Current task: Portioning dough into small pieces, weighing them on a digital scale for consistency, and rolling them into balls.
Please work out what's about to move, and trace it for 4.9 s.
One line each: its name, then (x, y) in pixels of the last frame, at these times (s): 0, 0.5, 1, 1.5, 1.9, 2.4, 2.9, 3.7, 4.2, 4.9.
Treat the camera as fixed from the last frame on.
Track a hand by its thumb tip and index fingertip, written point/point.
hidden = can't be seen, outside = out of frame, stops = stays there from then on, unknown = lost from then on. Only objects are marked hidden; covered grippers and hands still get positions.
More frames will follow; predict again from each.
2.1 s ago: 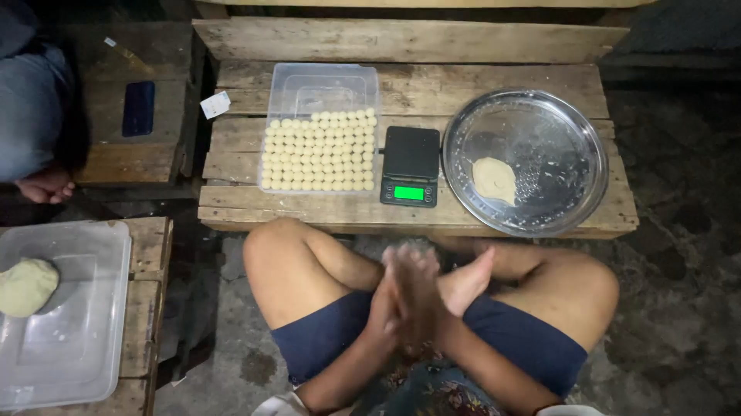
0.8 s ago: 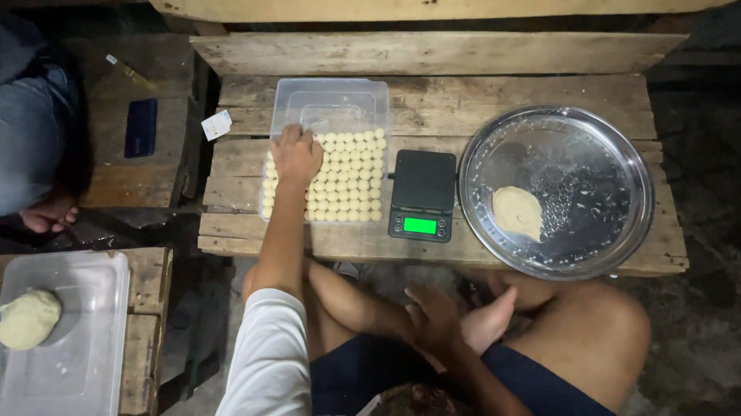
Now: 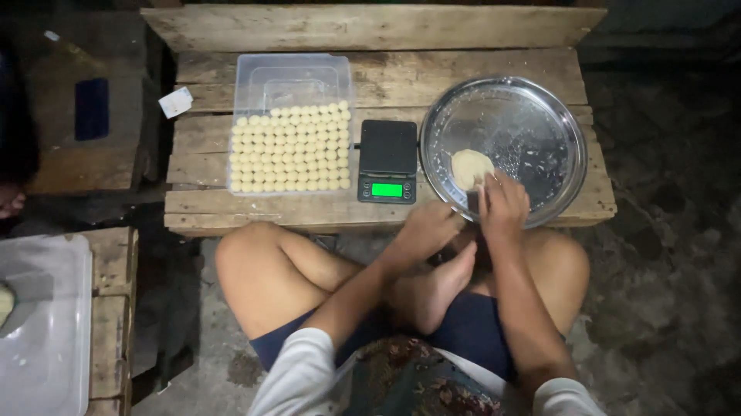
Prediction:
large dough lump: (471, 169) (476, 169) (475, 168) (477, 166) (478, 167) (488, 171) stops
small dough piece: hidden hidden hidden hidden (491, 196) (527, 189) (437, 157) (396, 153) (404, 158) (403, 158)
left hand: (456, 233)/(456, 220) (466, 212)/(470, 207) (471, 210)/(470, 208) (473, 209)/(472, 205) (474, 211)/(473, 202) (473, 209)/(473, 202) (463, 242)/(463, 233) (444, 277)/(447, 269) (444, 272)/(445, 263) (452, 199)/(449, 188)
right hand: (475, 187)/(483, 178) (475, 189)/(477, 183) (476, 189)/(478, 182) (471, 192)/(488, 180) (491, 203)/(492, 198) (544, 192)/(540, 185) (450, 160)/(453, 138) (403, 157)/(400, 141) (409, 155)/(412, 135) (430, 164)/(440, 152)

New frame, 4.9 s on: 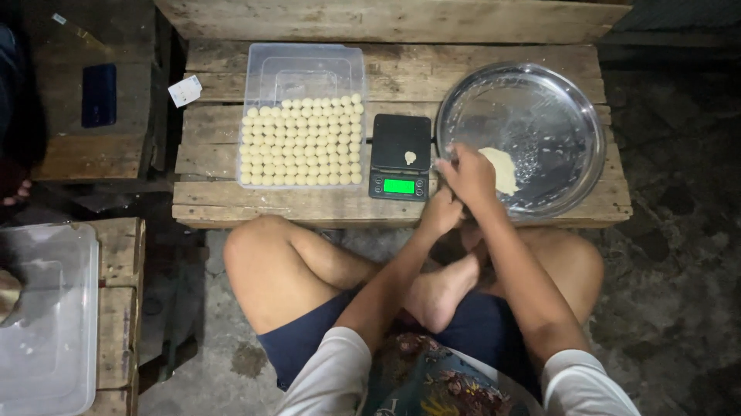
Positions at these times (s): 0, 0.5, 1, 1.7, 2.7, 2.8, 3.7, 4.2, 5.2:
small dough piece: (410, 157) (410, 157) (410, 157) (410, 157) (416, 151) (420, 145) hidden hidden hidden
left hand: (461, 198)/(458, 186) (401, 237)/(398, 241) (378, 212)/(370, 192) (382, 216)/(374, 197) (390, 228)/(390, 235) (391, 223)/(392, 228) (398, 260)/(425, 237) (388, 261)/(409, 222) (457, 311)/(478, 263)
right hand: (441, 163)/(451, 150) (458, 184)/(468, 178) (475, 190)/(487, 178) (450, 194)/(453, 185) (414, 157)/(421, 150) (415, 152)/(422, 150) (468, 273)/(454, 241) (429, 277)/(458, 255) (457, 280)/(479, 243)

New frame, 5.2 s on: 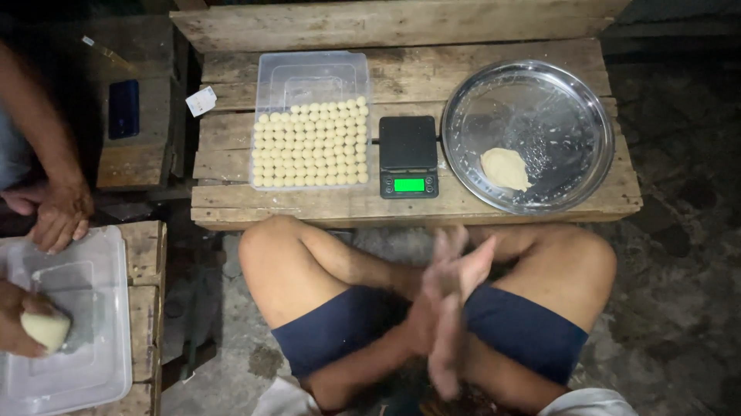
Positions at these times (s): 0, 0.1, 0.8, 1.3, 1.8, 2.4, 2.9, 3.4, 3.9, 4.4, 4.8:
small dough piece: hidden hidden hidden hidden hidden (383, 247) (281, 146) (269, 98) (276, 103) (284, 107) (284, 107)
left hand: (449, 304)/(470, 257) (449, 309)/(474, 261) (458, 298)/(465, 255) (414, 253)/(434, 224) (417, 267)/(432, 246) (392, 243)/(390, 235) (291, 148)/(286, 139) (277, 97)/(271, 95) (288, 104)/(283, 92) (377, 210)/(373, 212) (434, 246)/(426, 251)
right hand: (455, 276)/(476, 239) (450, 297)/(494, 248) (451, 324)/(472, 242) (414, 289)/(436, 247) (401, 319)/(414, 240) (414, 245)/(423, 239) (406, 246)/(408, 245) (415, 237)/(416, 251) (410, 239)/(407, 241) (412, 236)/(410, 244) (500, 196)/(509, 192)

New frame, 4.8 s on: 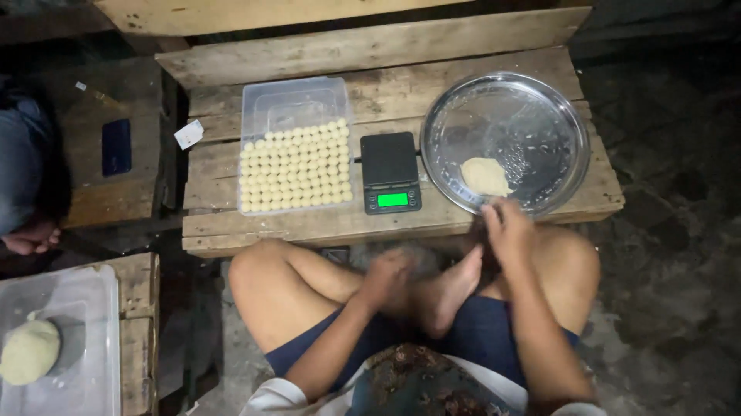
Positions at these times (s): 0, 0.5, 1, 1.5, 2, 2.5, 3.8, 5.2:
large dough lump: (485, 176) (495, 174) (467, 166) (489, 166) (476, 164) (493, 170) (511, 183) (480, 160)
left hand: (418, 261)/(411, 267) (493, 206)/(494, 169) (494, 220)/(493, 208) (487, 232)/(485, 214) (486, 216)/(482, 216) (485, 218)/(481, 216) (480, 221)/(476, 224) (481, 222)/(477, 222)
right hand: (480, 209)/(489, 204) (500, 195)/(510, 178) (452, 178)/(464, 141) (493, 153)/(497, 145) (462, 181)/(466, 153) (501, 156)/(512, 151) (539, 162)/(538, 167) (472, 174)/(489, 150)

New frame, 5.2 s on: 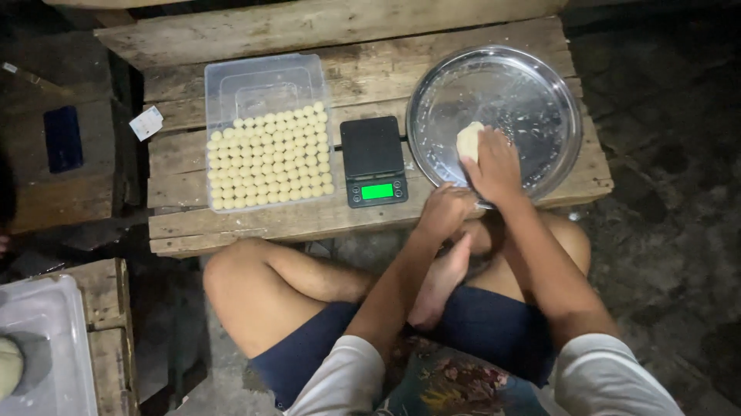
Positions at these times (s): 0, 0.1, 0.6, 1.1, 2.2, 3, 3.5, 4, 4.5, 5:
large dough lump: (471, 142) (474, 151) (470, 144) (474, 132) (482, 138) (489, 150) (485, 147) (474, 135) (489, 152) (495, 143)
left hand: (475, 209)/(471, 208) (476, 209)/(470, 211) (477, 202)/(471, 203) (480, 199)/(472, 200) (480, 199)/(476, 198) (481, 209)/(470, 212) (484, 205)/(475, 204) (487, 202)/(481, 198) (488, 214)/(481, 209) (488, 206)/(479, 206)
right hand: (465, 158)/(481, 132) (471, 177)/(482, 151) (449, 146)/(459, 120) (503, 106)/(511, 91) (438, 105)/(458, 78) (465, 172)/(473, 152) (447, 154)/(463, 124) (549, 89)/(541, 83) (472, 183)/(468, 156) (435, 151)/(445, 120)

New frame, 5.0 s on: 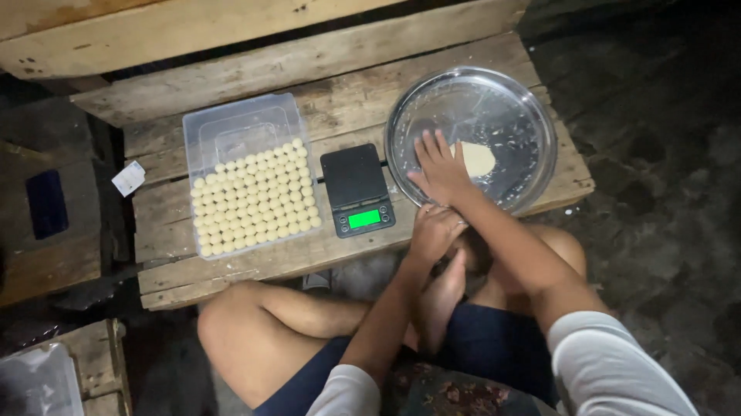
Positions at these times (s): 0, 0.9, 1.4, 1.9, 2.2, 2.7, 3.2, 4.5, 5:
large dough lump: (469, 159) (473, 152) (450, 164) (457, 163) (452, 164) (450, 166) (449, 165) (466, 143) (466, 153)
left hand: (468, 224)/(460, 225) (470, 228)/(463, 222) (469, 231)/(464, 225) (468, 233)/(462, 225) (468, 234)/(463, 226) (468, 237)/(463, 231) (468, 237)/(459, 236) (464, 182)/(479, 149) (457, 184)/(475, 159)
right hand: (411, 174)/(418, 142) (469, 108)/(473, 90) (465, 153)/(482, 132) (475, 171)/(496, 156) (475, 173)/(485, 168) (458, 171)/(482, 159) (470, 161)/(475, 155) (477, 180)/(475, 177) (481, 201)/(500, 179)

